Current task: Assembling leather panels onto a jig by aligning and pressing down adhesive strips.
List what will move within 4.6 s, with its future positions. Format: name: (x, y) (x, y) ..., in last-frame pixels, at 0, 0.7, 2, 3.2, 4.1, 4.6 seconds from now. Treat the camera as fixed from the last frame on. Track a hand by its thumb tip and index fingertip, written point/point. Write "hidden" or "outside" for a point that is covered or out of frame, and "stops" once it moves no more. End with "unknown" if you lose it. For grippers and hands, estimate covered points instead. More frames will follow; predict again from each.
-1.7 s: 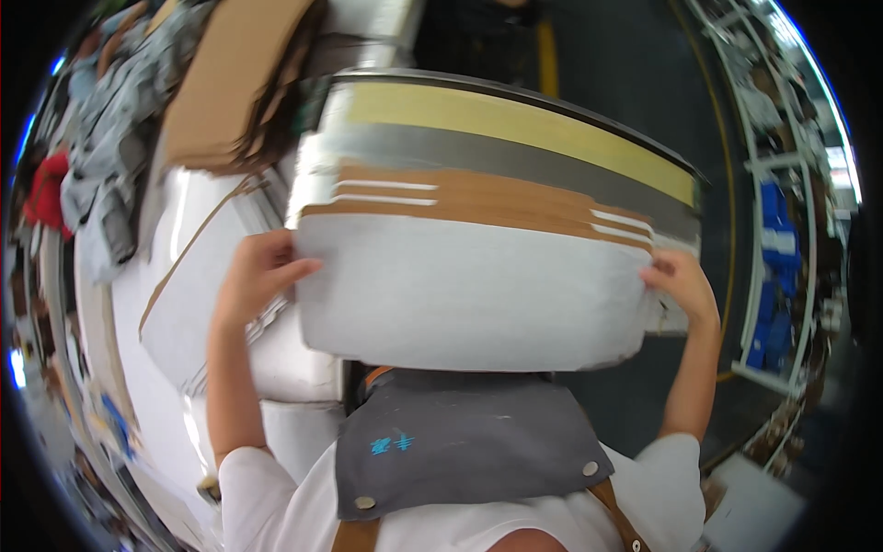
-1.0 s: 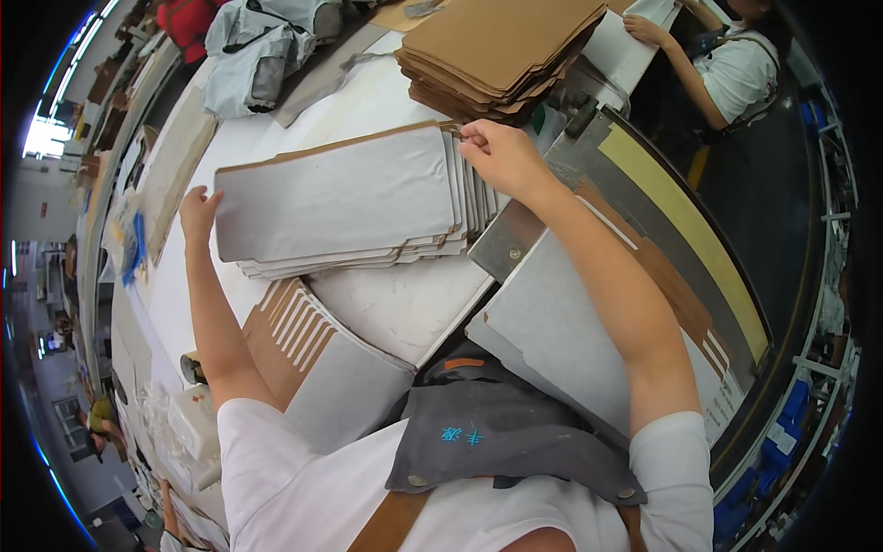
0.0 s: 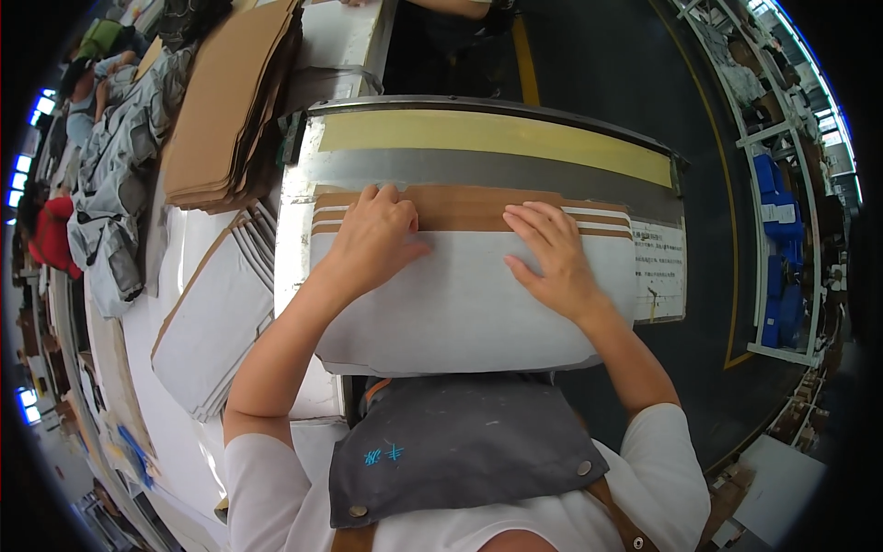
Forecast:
white-backed brown leather panel: (469, 293) (492, 313) (476, 195) (480, 199) stops
left hand: (414, 244)/(407, 219) (399, 263)/(400, 253) (452, 196)/(443, 150) (449, 200)/(443, 152) (450, 203)/(444, 155) unknown
right hand: (510, 261)/(509, 216) (526, 257)/(538, 209) (553, 200)/(554, 161) (561, 202)/(566, 161) (561, 202)/(567, 159) (551, 199)/(559, 160)

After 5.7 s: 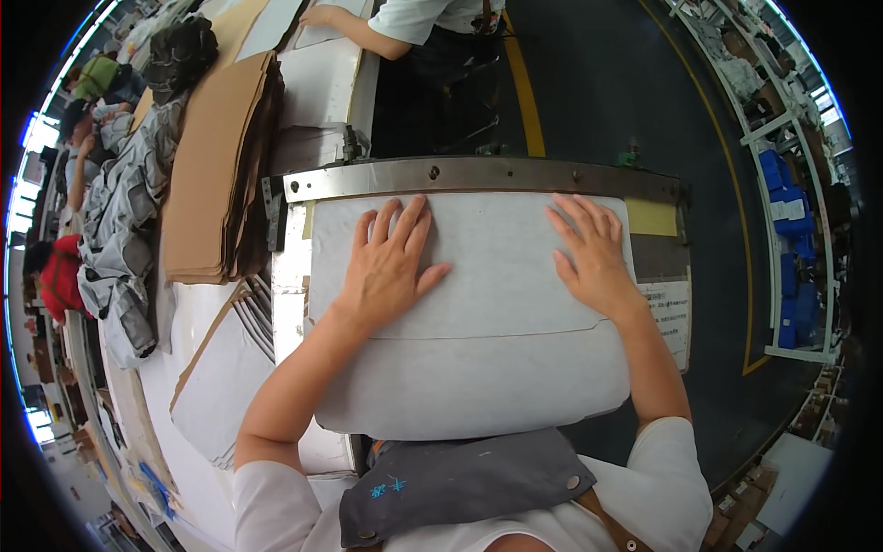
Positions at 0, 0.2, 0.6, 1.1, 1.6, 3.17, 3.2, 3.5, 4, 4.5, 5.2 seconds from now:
white-backed brown leather panel: (476, 261) (478, 260) (473, 261) (491, 235) (233, 343) (221, 382) stops
white-backed brown leather panel: (476, 384) (476, 384) (476, 384) (476, 384) (476, 384) (479, 334) (477, 318) (486, 231) (484, 260) stops
left hand: (442, 266)/(426, 215) (427, 259)/(412, 211) (353, 251)/(309, 204) (349, 228)/(299, 197) (182, 400)/(184, 398) (399, 264)/(390, 257) (402, 231)/(391, 225) (448, 258)/(434, 207) (448, 271)/(432, 217) (444, 261)/(432, 210) (430, 270)/(422, 214)
right hand: (554, 256)/(553, 213) (565, 249)/(562, 207) (591, 231)/(619, 193) (722, 224)/(728, 206) (290, 225)/(302, 235) (592, 244)/(597, 239) (587, 214)/(593, 209) (548, 242)/(545, 206) (551, 261)/(550, 216) (553, 254)/(553, 211) (554, 257)/(560, 215)

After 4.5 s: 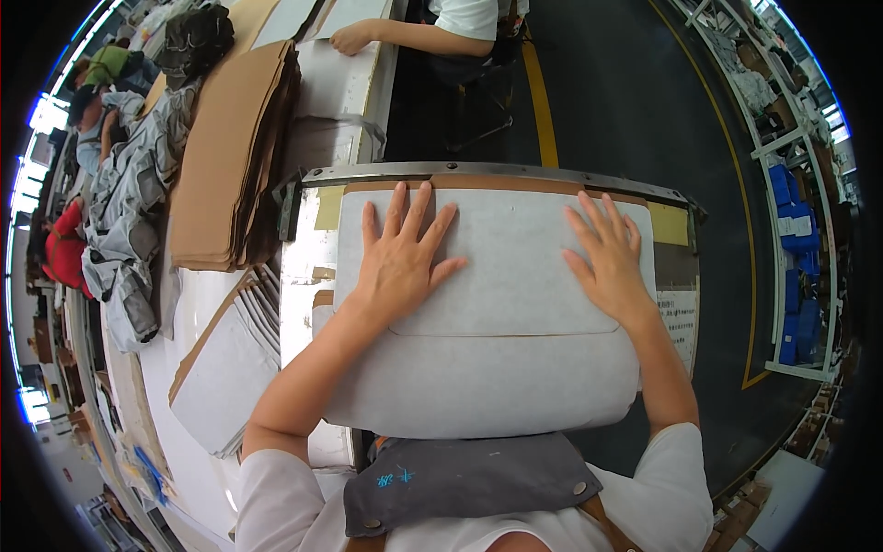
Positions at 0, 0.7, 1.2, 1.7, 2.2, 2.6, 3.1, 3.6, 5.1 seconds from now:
right hand: (566, 256)/(568, 215) (567, 260)/(574, 219) (567, 263)/(574, 219) (577, 264)/(582, 219) (577, 263)/(581, 217) (578, 265)/(582, 219) (565, 267)/(573, 222) (571, 263)/(577, 217) (621, 234)/(646, 201)

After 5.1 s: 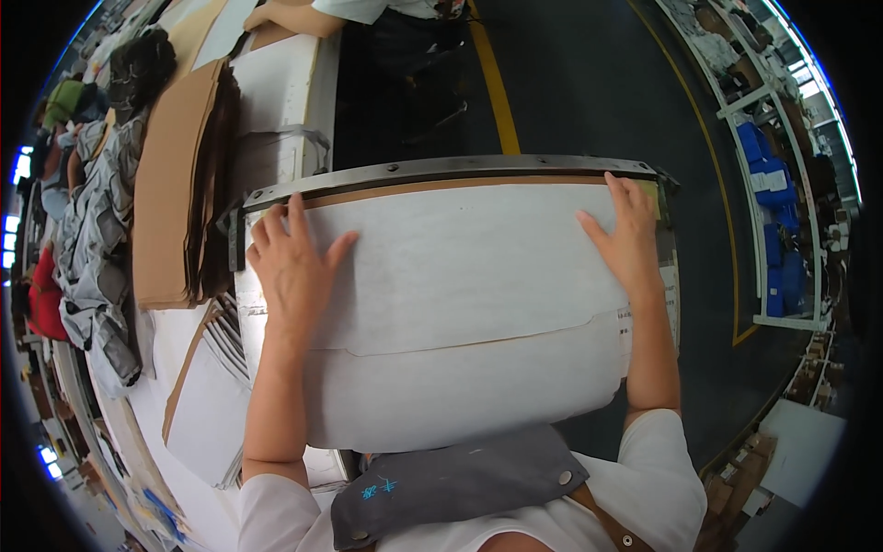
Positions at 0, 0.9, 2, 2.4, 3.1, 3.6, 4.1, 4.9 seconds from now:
white-backed brown leather panel: (455, 262) (247, 374) (206, 409) stops
white-backed brown leather panel: (462, 391) (462, 391) (443, 356) (445, 357) (442, 359) (424, 363) (429, 343) (444, 266)
left hand: (345, 234)/(294, 195) (152, 414)/(142, 406) (381, 314)/(374, 287) (367, 296)/(360, 289) (353, 299)/(354, 291) (318, 330)/(305, 313) (241, 299)/(227, 292) (407, 265)/(395, 224)
right hand: (586, 214)/(609, 177) (297, 239)/(307, 225) (490, 328)/(486, 278) (493, 313)/(491, 271) (504, 297)/(498, 270) (509, 292)/(505, 265) (606, 262)/(613, 247) (528, 246)/(524, 202)

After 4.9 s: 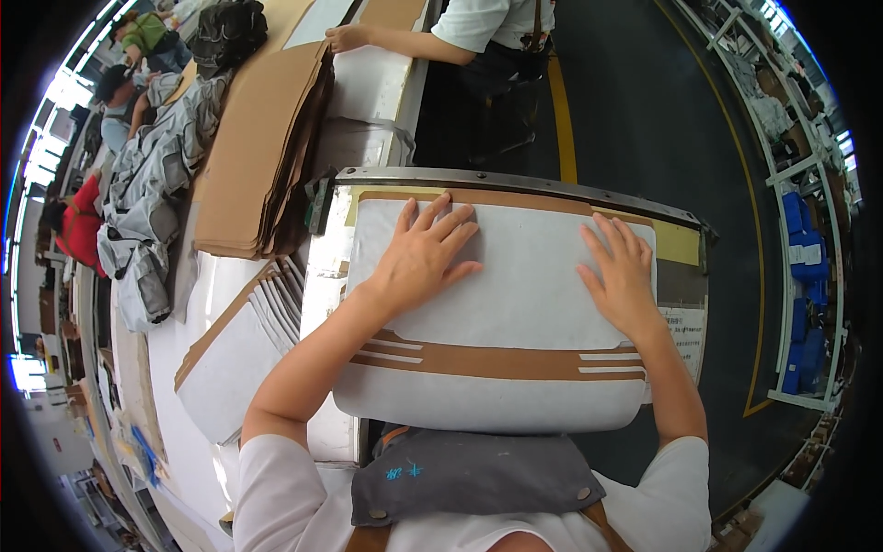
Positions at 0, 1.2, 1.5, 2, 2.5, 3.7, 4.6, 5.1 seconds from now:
left hand: (473, 264)/(470, 225) (468, 261)/(464, 212) (468, 261)/(466, 211) (460, 262)/(457, 212) unknown

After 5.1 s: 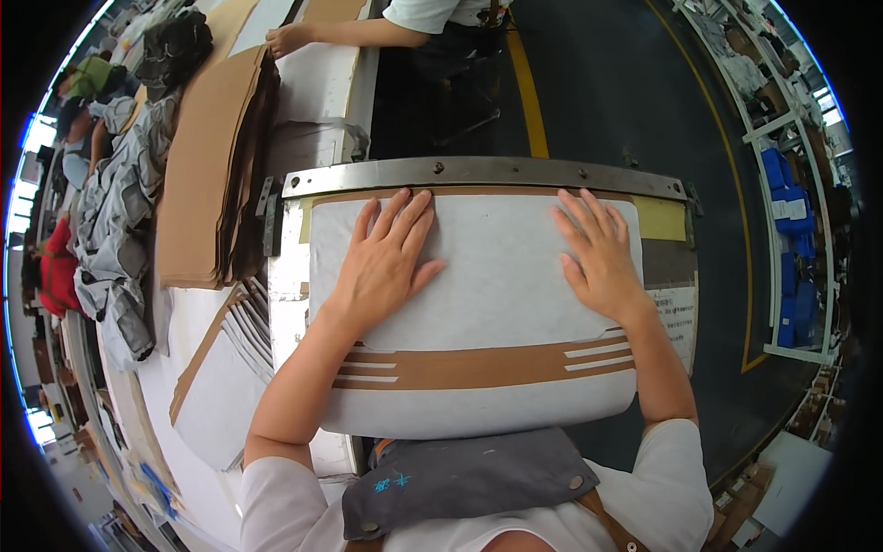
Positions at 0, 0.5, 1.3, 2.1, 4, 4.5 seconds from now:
white-backed brown leather panel: (476, 270) (486, 265) (476, 254) (219, 403) (215, 387) (215, 387)
white-backed brown leather panel: (479, 406) (479, 406) (479, 406) (479, 406) (494, 265) (481, 257)
left hand: (438, 263)/(428, 208) (364, 229)/(318, 189) (289, 241)/(267, 190) (173, 417)/(142, 410) (406, 225)/(399, 190) (445, 256)/(437, 206)
right hand: (562, 259)/(558, 212) (599, 229)/(628, 191) (645, 194)/(641, 190) (240, 308)/(240, 289) (592, 213)/(593, 192) (562, 245)/(560, 206)

